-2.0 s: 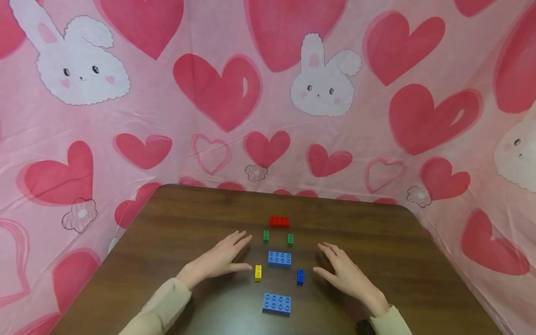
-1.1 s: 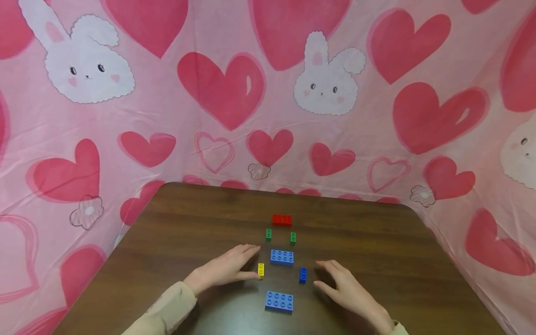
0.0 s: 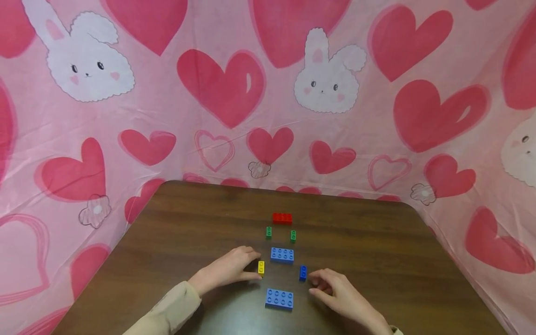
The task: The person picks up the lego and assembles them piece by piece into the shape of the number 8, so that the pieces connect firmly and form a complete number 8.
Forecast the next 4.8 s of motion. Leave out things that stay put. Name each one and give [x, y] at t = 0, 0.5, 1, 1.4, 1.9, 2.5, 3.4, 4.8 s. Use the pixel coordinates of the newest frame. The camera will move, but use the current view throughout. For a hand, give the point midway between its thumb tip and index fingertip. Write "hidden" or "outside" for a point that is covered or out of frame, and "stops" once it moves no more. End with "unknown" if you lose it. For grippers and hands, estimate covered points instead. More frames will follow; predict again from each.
small yellow lego brick: [261, 268] [261, 268] [262, 268] [262, 268] [262, 270] [262, 276] [269, 291] [271, 292]
left hand: [260, 272] [262, 275] [261, 273] [261, 274] [261, 275] [261, 282] [268, 297] [272, 299]
right hand: [309, 288] [305, 293] [300, 297] [296, 300] [291, 303] stops

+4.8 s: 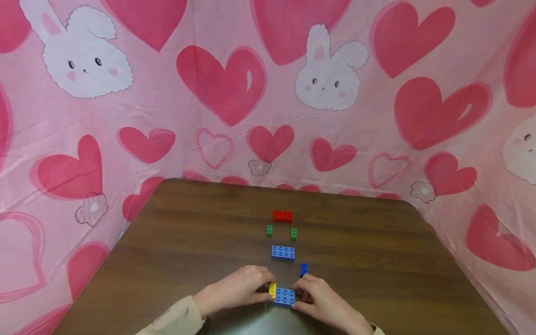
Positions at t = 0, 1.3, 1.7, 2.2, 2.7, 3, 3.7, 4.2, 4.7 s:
right hand: [290, 304] [292, 304] [300, 283] [304, 274] [303, 276] [303, 276] [302, 277] [301, 280] [299, 285]

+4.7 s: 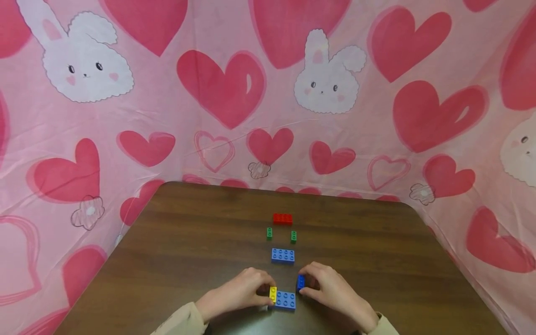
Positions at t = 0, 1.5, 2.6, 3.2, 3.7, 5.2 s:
small dark blue lego brick: [301, 282] [293, 294] stops
right hand: [299, 288] [291, 301] stops

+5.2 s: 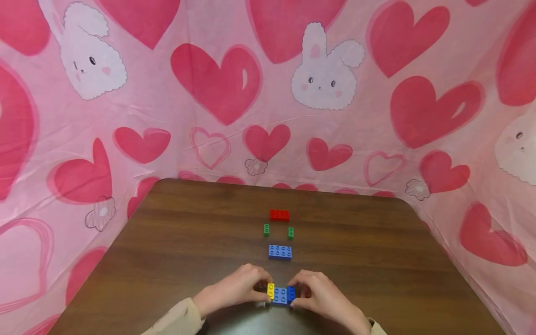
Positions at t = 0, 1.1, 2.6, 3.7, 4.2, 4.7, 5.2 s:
large light blue lego brick: [280, 252] [280, 252] [280, 252] [277, 256] [277, 260] [276, 266] [274, 272]
left hand: [272, 298] [267, 267] [273, 256] [270, 259] [267, 264] [266, 270] [264, 276]

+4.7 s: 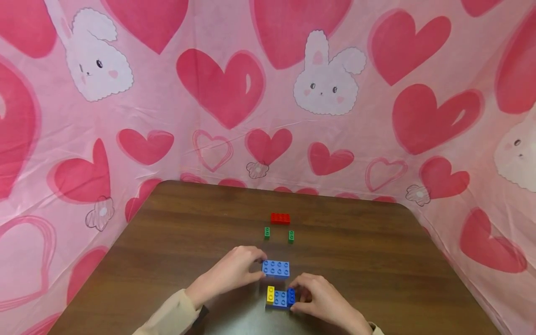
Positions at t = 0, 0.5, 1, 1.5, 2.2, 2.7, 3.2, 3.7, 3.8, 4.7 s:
large light blue lego brick: [276, 269] [274, 275] [279, 286] [283, 289] stops
left hand: [265, 273] [264, 279] [268, 290] [272, 294] stops

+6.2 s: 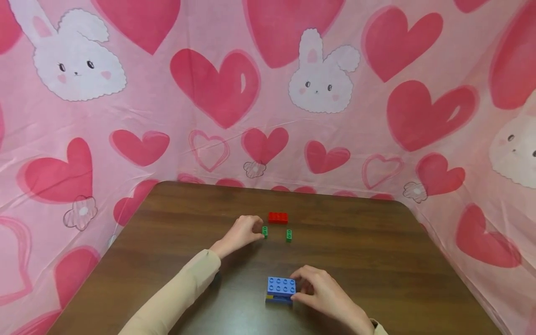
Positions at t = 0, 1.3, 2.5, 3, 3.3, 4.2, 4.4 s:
small green lego brick: [265, 232] [265, 232] [265, 242] [266, 250] [266, 255] [269, 269] [271, 273]
left hand: [264, 233] [265, 236] [265, 246] [266, 255] [266, 261] [269, 276] [271, 279]

